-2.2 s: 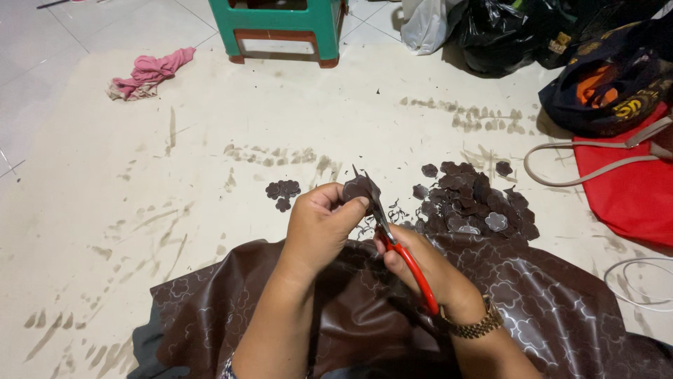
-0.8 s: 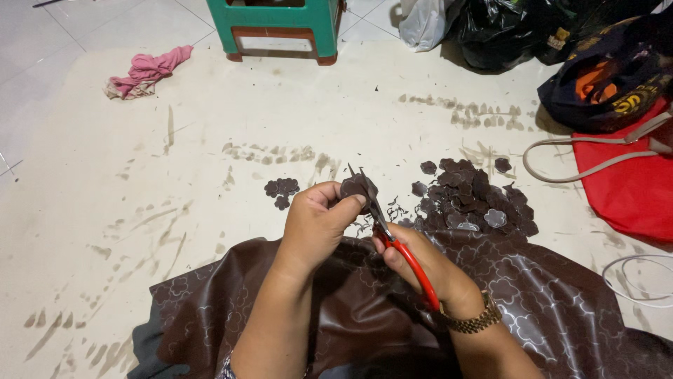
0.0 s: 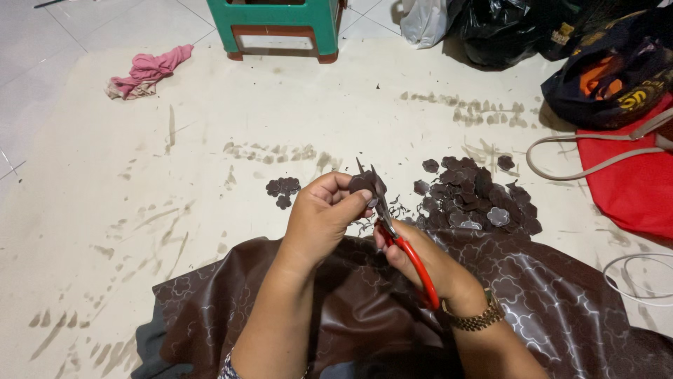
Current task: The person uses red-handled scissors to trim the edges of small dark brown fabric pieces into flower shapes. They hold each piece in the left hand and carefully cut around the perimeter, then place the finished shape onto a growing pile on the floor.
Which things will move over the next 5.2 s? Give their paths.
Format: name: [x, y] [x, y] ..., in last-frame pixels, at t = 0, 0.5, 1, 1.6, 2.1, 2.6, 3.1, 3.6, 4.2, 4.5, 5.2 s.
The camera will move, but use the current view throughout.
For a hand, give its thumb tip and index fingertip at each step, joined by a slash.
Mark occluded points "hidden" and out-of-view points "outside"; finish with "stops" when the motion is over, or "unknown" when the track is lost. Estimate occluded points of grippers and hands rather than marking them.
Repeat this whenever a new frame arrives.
small dark brown flower-shaped fabric piece: [365, 185] [367, 189] [373, 196] [365, 191] [367, 191] [373, 198] [368, 196] [366, 195] [363, 194] [361, 192] [356, 194]
left hand: [366, 193]/[366, 190] [372, 194]/[375, 194] [377, 200]/[385, 200] [369, 195]/[374, 198] [373, 195]/[373, 193] [374, 197]/[378, 196] [373, 194]/[374, 194] [370, 191]/[373, 191] [364, 187]/[369, 190] [362, 186]/[365, 187] [358, 190]/[362, 191]
right hand: [391, 250]/[383, 249] [398, 254]/[383, 250] [402, 256]/[370, 235] [395, 250]/[383, 251] [395, 244]/[385, 247] [400, 242]/[389, 247] [391, 234]/[386, 248] [391, 232]/[388, 246] [387, 234]/[391, 250] [385, 232]/[389, 246] [383, 238]/[392, 251]

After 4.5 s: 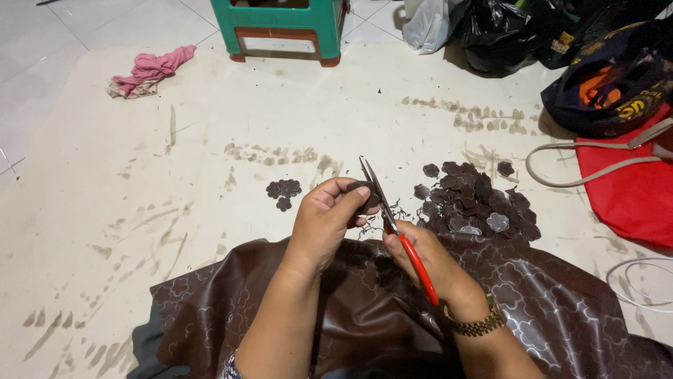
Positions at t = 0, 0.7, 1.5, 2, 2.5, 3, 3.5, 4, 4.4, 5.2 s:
small dark brown flower-shaped fabric piece: [363, 196] [358, 197] [356, 195] [349, 188] [351, 192] [349, 190] [357, 184] [359, 185] stops
left hand: [364, 189]/[367, 191] [360, 193]/[364, 195] [359, 191]/[362, 192] [358, 191]/[354, 183] [362, 197]/[355, 186] [359, 194]/[351, 184] [360, 189]/[359, 181] [363, 190]/[361, 180] [361, 190]/[358, 180] [362, 192]/[353, 182]

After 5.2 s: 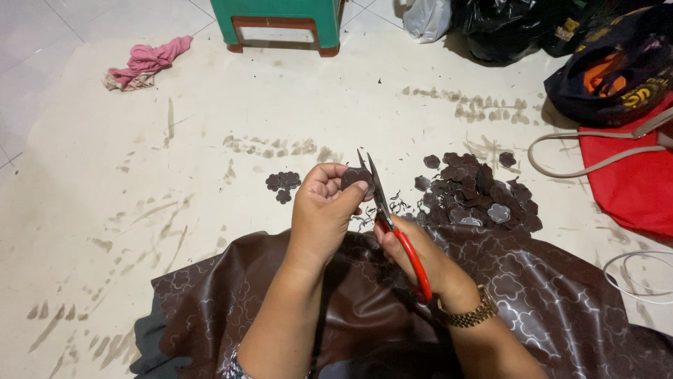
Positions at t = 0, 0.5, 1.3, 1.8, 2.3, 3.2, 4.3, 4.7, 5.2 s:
small dark brown flower-shaped fabric piece: [357, 181] [354, 184] [356, 177] [357, 180] [356, 181] [359, 184] [367, 181] [368, 179] [378, 178]
left hand: [362, 183]/[353, 173] [359, 187]/[346, 169] [361, 183]/[345, 164] [363, 185]/[347, 164] [362, 187]/[345, 166] [363, 189]/[346, 165] [370, 185]/[352, 164] [371, 185]/[353, 162] [379, 186]/[361, 163]
right hand: [384, 235]/[385, 246] [382, 243]/[384, 248] [382, 231]/[384, 244] [380, 237]/[379, 242] [381, 235]/[383, 246] [382, 243]/[379, 243] [388, 243]/[379, 239] [385, 243]/[380, 237] [393, 244]/[379, 232]

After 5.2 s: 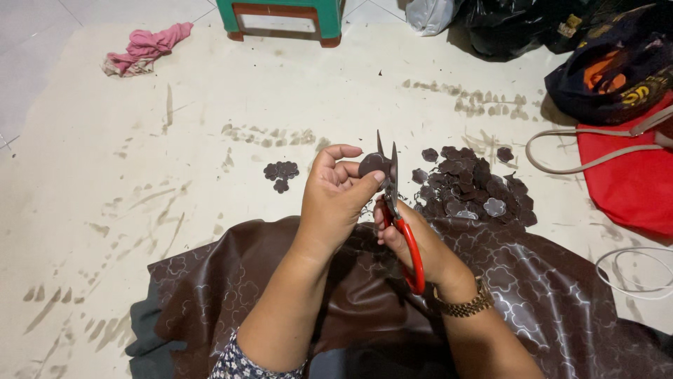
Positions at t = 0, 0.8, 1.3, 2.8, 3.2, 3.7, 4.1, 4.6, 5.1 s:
left hand: [375, 175]/[359, 152] [374, 173]/[354, 151] [373, 172]/[351, 150] [371, 177]/[361, 168] [370, 176]/[363, 165] [369, 185]/[363, 174] [365, 182]/[363, 171] [369, 180]/[367, 178] [375, 183]/[374, 183]

